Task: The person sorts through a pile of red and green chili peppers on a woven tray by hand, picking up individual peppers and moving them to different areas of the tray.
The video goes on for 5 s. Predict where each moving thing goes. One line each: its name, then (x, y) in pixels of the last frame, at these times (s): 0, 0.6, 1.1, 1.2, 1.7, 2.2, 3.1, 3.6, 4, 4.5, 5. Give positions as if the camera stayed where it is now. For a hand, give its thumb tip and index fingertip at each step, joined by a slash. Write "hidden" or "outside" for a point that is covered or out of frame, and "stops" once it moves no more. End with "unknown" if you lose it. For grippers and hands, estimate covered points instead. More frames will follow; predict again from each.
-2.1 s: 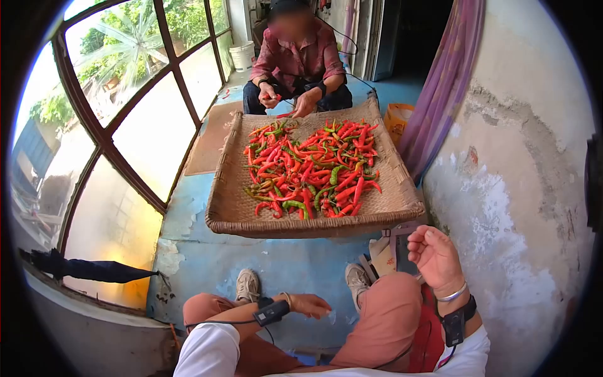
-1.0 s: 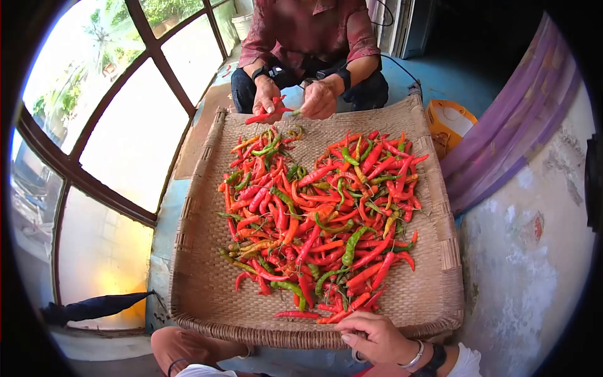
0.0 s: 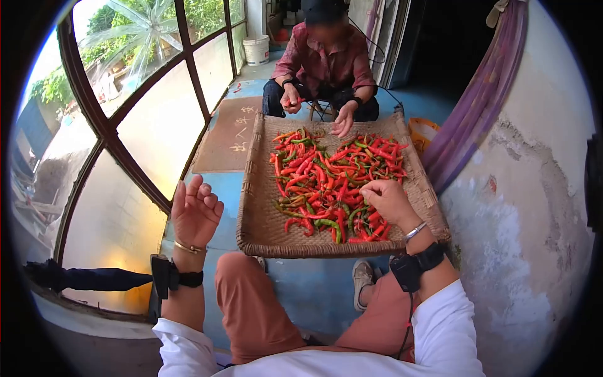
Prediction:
woven tray: (337, 184) (333, 186) (340, 180) (343, 175) (355, 169) stops
slim red chili pepper: hidden hidden hidden hidden hidden (340, 207) (287, 157) stops
long red chili pepper: hidden hidden hidden hidden hidden hidden hidden hidden (370, 205) (364, 186) hidden
left hand: (179, 185)/(198, 177) (322, 259)/(325, 246) (322, 257)/(329, 242) (329, 250)/(332, 239) (344, 200)/(339, 188) (348, 201)/(351, 194) (309, 161)/(313, 169) (353, 208)/(353, 202) (370, 204)/(372, 192) (354, 190)/(355, 192) (361, 195)/(364, 199)
right hand: (363, 193)/(363, 191) (356, 257)/(357, 248) (359, 249)/(358, 242) (367, 226)/(368, 221) (362, 204)/(366, 199) (355, 200)/(356, 192) (377, 196)/(380, 194) (383, 199)/(382, 200) (376, 207)/(377, 206) (395, 191)/(394, 191) (382, 212)/(385, 207)

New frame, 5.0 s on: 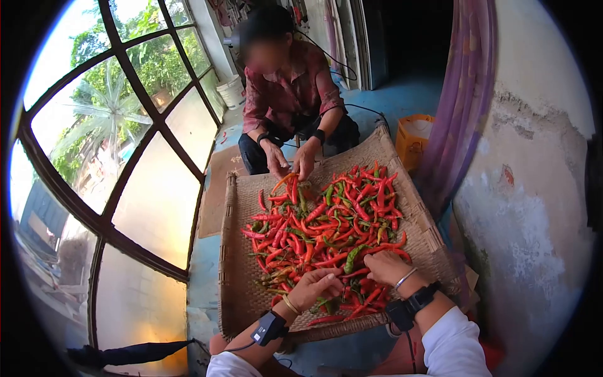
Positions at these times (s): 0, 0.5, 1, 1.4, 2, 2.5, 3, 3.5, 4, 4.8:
long red chili pepper: (356, 273) (341, 270) (348, 266) (290, 218) hidden hidden hidden hidden hidden hidden
thick red chili pepper: hidden hidden hidden hidden hidden hidden (326, 267) (336, 269) (272, 235) (268, 239)
left hand: (330, 275)/(339, 272) (340, 284)/(345, 275) (332, 278)/(337, 281) (282, 249)/(287, 252) (331, 277)/(339, 276) (335, 281)/(342, 280) (340, 285)/(345, 286) (341, 290)/(342, 293) (280, 247)/(299, 249) (335, 281)/(341, 280)
right hand: (369, 275)/(373, 268) (345, 278)/(348, 271) (356, 257)/(357, 258) (376, 247)/(377, 247) (386, 276)/(379, 272) (378, 274)/(380, 273) (344, 275)/(346, 272) (341, 271)/(352, 272) (386, 276)/(380, 266) (372, 277)/(373, 274)

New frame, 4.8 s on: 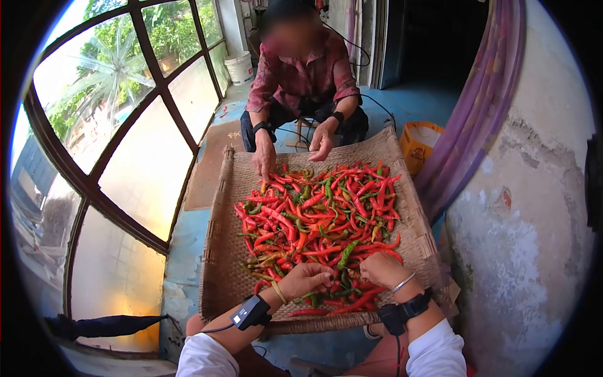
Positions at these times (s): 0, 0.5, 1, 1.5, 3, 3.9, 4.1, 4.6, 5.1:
small green chili pepper: hidden hidden hidden hidden hidden (334, 274) (336, 272) (334, 275) (262, 215)
left hand: (328, 275)/(333, 274) (337, 284)/(341, 284) (281, 235)/(290, 231) (320, 263)/(330, 261) (289, 242)/(309, 244) (332, 276)/(342, 267) (329, 273)/(338, 270) (330, 276)/(336, 278) (260, 227)/(276, 227)
right hand: (364, 275)/(365, 272) (350, 258)/(347, 259) (366, 278)/(364, 266) (370, 289)/(366, 282) (357, 287)/(354, 275) (343, 277)/(340, 276) (345, 272)/(344, 271) (340, 278)/(335, 267) (383, 264)/(384, 252)

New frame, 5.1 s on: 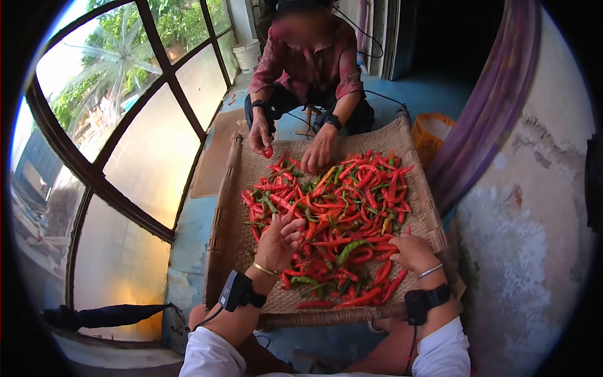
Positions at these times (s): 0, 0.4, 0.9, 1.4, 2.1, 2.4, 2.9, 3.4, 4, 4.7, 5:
woven tray: (322, 210) (322, 210) (322, 210) (322, 210) (322, 210) (322, 210) (322, 210) (322, 210) (322, 210) (322, 226) (321, 228)
large wrinkled green chili pepper: (350, 250) (350, 250) (350, 256) (355, 254) (287, 219) stops
curved red chili pepper: hidden hidden hidden hidden hidden hidden (351, 252) (349, 265) (341, 231) (289, 233) (289, 233)
left hand: (268, 217)/(285, 216) (299, 221)/(321, 224) (341, 258)/(344, 244) (344, 266)/(343, 272) (334, 254)/(345, 258) (336, 256)/(344, 257) (338, 259)/(344, 258) (343, 269)/(347, 257) (322, 245)/(325, 240) (314, 320)/(308, 309) (336, 355)/(335, 351)
right hand: (393, 258)/(395, 245) (370, 269)/(365, 249) (361, 268)/(359, 260) (377, 245)/(374, 244) (368, 287)/(364, 274) (368, 279)/(365, 268) (365, 283)/(358, 271) (361, 265)/(360, 261) (372, 235)/(369, 236) (351, 328)/(348, 308) (352, 327)/(350, 307)

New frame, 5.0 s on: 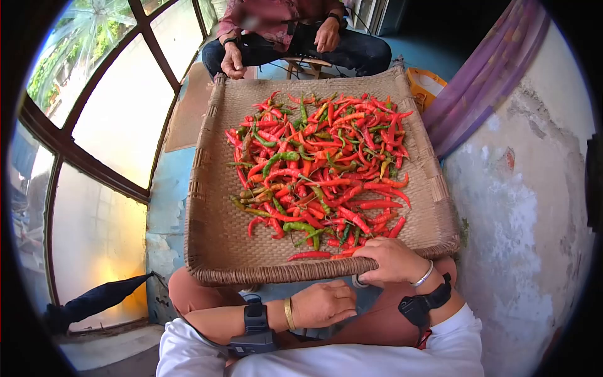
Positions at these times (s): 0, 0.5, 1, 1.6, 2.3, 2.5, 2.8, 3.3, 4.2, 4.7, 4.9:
woven tray: (316, 170) (322, 186) (331, 170) (315, 154) stops
thin green chili pepper: hidden hidden hidden hidden hidden hidden (330, 202) (306, 191) stops
plump red chili pepper: hidden hidden hidden hidden hidden hidden hidden hidden (340, 209) (331, 175) (280, 147)
left hand: (353, 313)/(352, 307) (318, 348)/(311, 351) (313, 324)/(308, 323) (343, 234)/(352, 238) (327, 212)/(333, 205) (330, 212)/(336, 202) (327, 202)/(330, 210) (293, 164)/(299, 174) (335, 220)/(338, 207) (324, 198)/(323, 205) (278, 154)/(289, 158)
right hand: (364, 278)/(359, 256) (371, 275)/(363, 250) (372, 273)/(364, 250) (356, 280)/(353, 261) (333, 220)/(337, 205) (337, 208)/(333, 199) (336, 205)/(333, 200) (355, 178)/(349, 176) (341, 211)/(346, 208) (372, 167)/(367, 170) (366, 176)/(366, 175)

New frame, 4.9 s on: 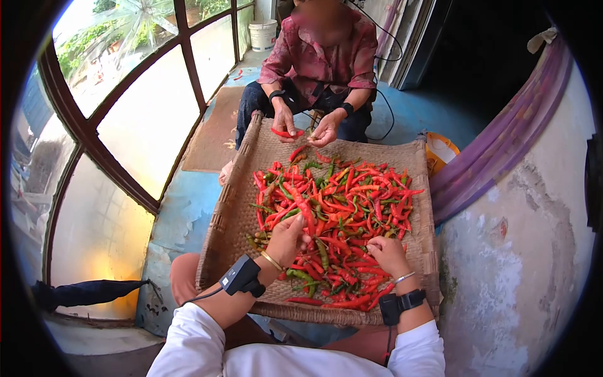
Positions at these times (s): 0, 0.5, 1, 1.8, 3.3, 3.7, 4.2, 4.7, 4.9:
red chili pepper: hidden hidden (352, 266) (295, 203) hidden hidden hidden hidden hidden
short red chili pepper: hidden hidden hidden hidden hidden (352, 268) (357, 276) (310, 213) hidden
left hand: (301, 216)/(309, 220) (331, 262)/(336, 260) (343, 269)/(348, 253) (278, 211)/(279, 205) (321, 150)/(329, 147) (352, 270)/(357, 265) (349, 281)/(350, 285) (310, 221)/(315, 221) (326, 237)/(333, 231)
right hand: (370, 244)/(370, 242) (360, 264)/(364, 256) (358, 270)/(358, 268) (346, 281)/(344, 267) (347, 281)/(346, 276) (354, 268)/(354, 266) (370, 267)/(370, 269) (376, 267)/(381, 260) (372, 275)/(377, 266)

